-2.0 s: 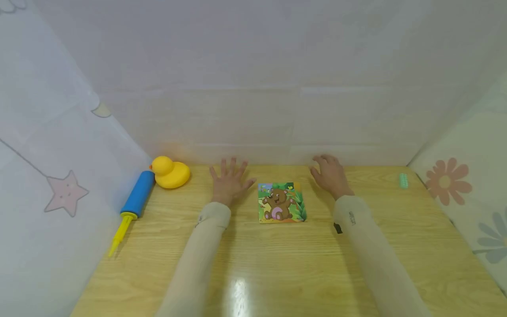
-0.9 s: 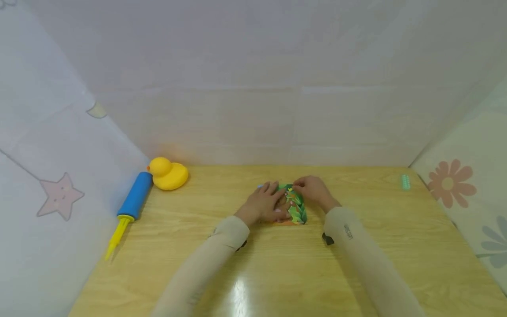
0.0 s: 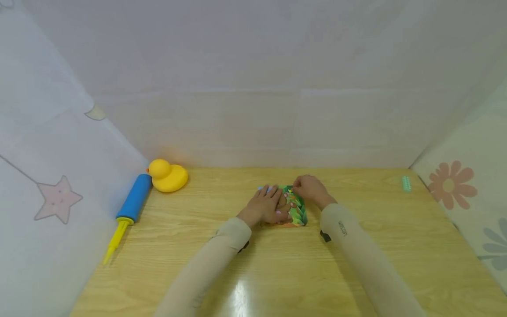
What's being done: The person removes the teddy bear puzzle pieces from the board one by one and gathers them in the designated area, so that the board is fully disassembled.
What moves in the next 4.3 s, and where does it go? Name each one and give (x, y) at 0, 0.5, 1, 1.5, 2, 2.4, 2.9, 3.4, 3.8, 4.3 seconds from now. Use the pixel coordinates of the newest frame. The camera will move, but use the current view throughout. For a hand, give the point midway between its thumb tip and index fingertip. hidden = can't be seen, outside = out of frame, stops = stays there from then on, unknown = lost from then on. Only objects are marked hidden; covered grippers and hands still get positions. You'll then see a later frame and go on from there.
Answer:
green corner puzzle piece with yellow mark: (292, 191) (292, 191) (292, 191) (292, 191) (293, 191) (293, 191) (294, 191) (300, 190) (318, 190) (348, 189)
right hand: (288, 189) (288, 188) (288, 187) (289, 187) (288, 187) (288, 186) (289, 186) (296, 183) (313, 183) (344, 181)

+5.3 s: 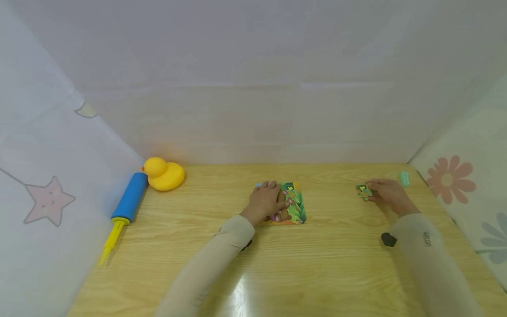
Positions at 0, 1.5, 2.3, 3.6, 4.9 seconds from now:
right hand: (362, 183) (373, 181) (325, 173) (283, 182) (280, 183)

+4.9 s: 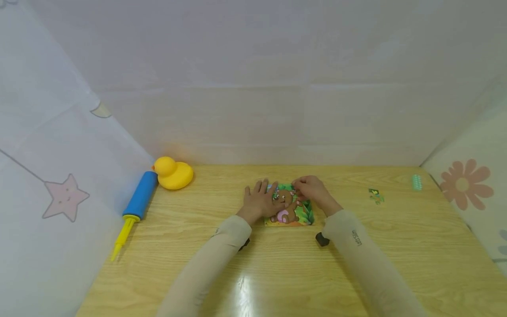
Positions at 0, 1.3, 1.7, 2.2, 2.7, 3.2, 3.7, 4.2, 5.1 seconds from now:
brown and green bear head puzzle piece: (286, 189) (286, 190) (287, 189) (294, 188) (315, 186) (335, 187) (346, 186) (347, 189) (350, 192)
right hand: (287, 184) (285, 185) (286, 185) (293, 182) (311, 179) (333, 179) (344, 180) (346, 182) (351, 182)

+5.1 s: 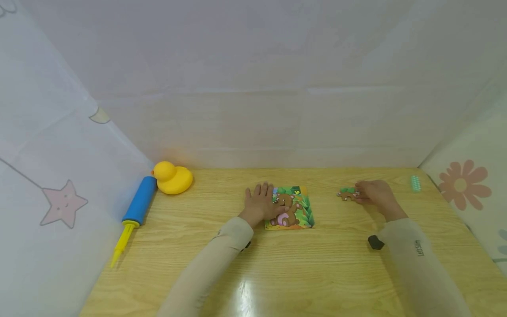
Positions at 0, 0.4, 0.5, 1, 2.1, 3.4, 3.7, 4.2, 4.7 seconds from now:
right hand: (350, 184) (352, 183) (353, 182) (349, 180) (305, 181) (276, 185) stops

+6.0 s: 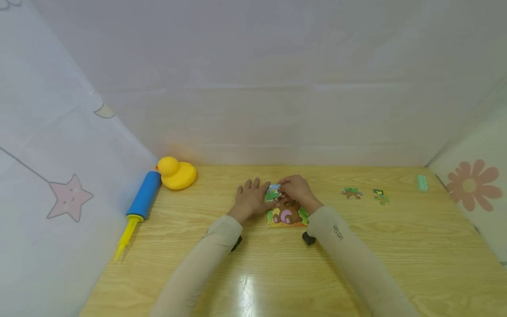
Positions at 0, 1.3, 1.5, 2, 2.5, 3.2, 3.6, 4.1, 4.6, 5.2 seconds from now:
blue and green corner puzzle piece: (273, 191) (314, 181) (322, 181) (330, 184) (330, 188) stops
right hand: (273, 186) (310, 177) (318, 177) (327, 179) (326, 183) (328, 182) (327, 182) (329, 181) (331, 181) (324, 181)

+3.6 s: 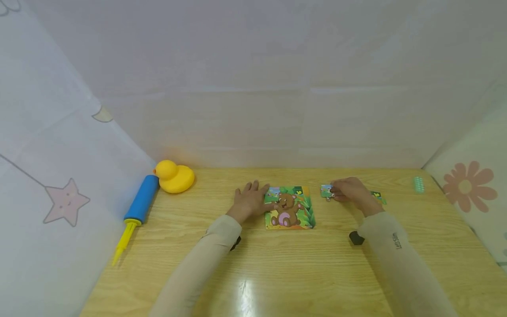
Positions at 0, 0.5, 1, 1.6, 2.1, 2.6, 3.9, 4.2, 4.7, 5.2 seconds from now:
right hand: (325, 184) (326, 183) (329, 183) (322, 183) (309, 186) (301, 188) (297, 189) stops

